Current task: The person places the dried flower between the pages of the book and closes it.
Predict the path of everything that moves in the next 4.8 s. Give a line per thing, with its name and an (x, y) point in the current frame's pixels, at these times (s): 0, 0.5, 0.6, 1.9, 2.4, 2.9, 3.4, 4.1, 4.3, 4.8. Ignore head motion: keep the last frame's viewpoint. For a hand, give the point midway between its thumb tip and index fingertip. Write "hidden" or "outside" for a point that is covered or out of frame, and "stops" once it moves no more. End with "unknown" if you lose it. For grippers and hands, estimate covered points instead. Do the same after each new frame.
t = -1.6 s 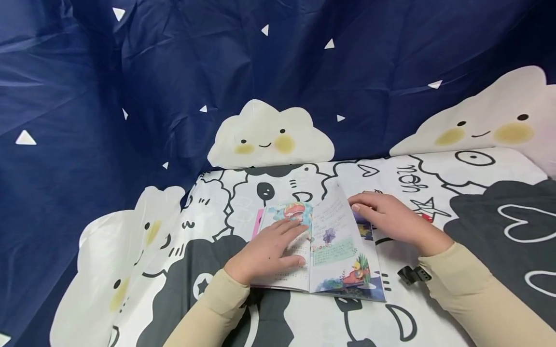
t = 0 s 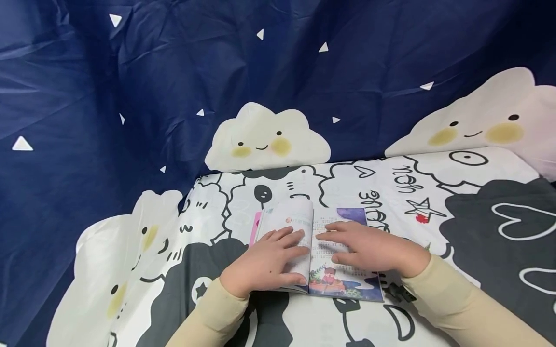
right hand: (331, 248) (355, 225) (360, 223) (426, 215) (429, 221) (433, 222) stops

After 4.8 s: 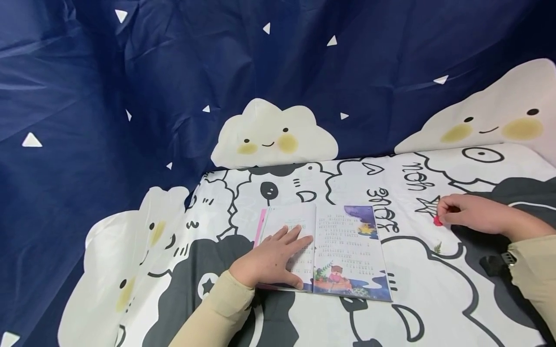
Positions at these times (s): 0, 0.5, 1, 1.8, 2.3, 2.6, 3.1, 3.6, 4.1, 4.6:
red dried flower: (439, 221) (439, 218) (427, 213) (380, 224) (350, 239) (338, 249) (337, 252) stops
right hand: (446, 219) (446, 217) (437, 212) (390, 222) (360, 235) (347, 244) (345, 242) (355, 227) (367, 218) (368, 217)

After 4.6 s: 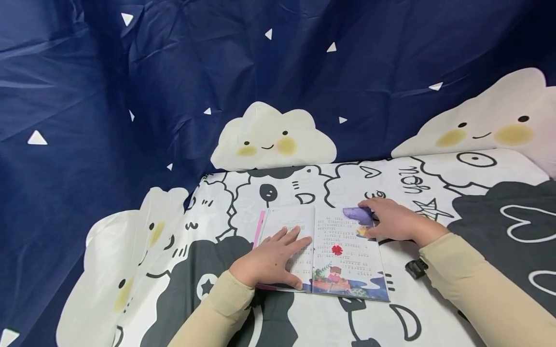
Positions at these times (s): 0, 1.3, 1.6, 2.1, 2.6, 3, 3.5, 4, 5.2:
right hand: (366, 219) (367, 198) (368, 199) (353, 202) (325, 222) (317, 238) (322, 251) (344, 250) (415, 237)

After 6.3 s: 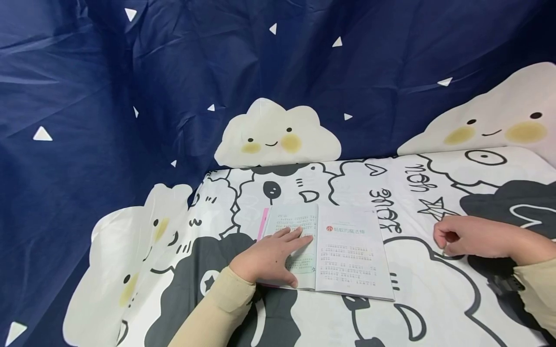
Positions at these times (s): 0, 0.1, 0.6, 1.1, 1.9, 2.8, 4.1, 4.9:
green dried sprig: (443, 252) (442, 252) (433, 244) (408, 240) (356, 242) stops
right hand: (450, 249) (450, 248) (446, 240) (419, 234) (370, 237) (365, 230) (384, 232) (384, 232)

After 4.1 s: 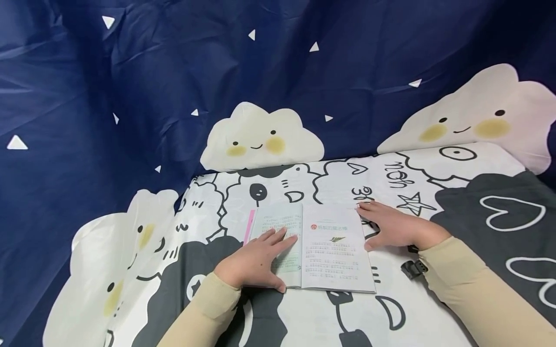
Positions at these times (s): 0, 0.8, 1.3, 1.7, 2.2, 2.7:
pink children's book: (308, 248) (306, 245) (316, 241) (328, 242) (334, 241) hidden
left hand: (297, 263) (286, 268) (288, 261) (311, 261) (359, 271) unknown

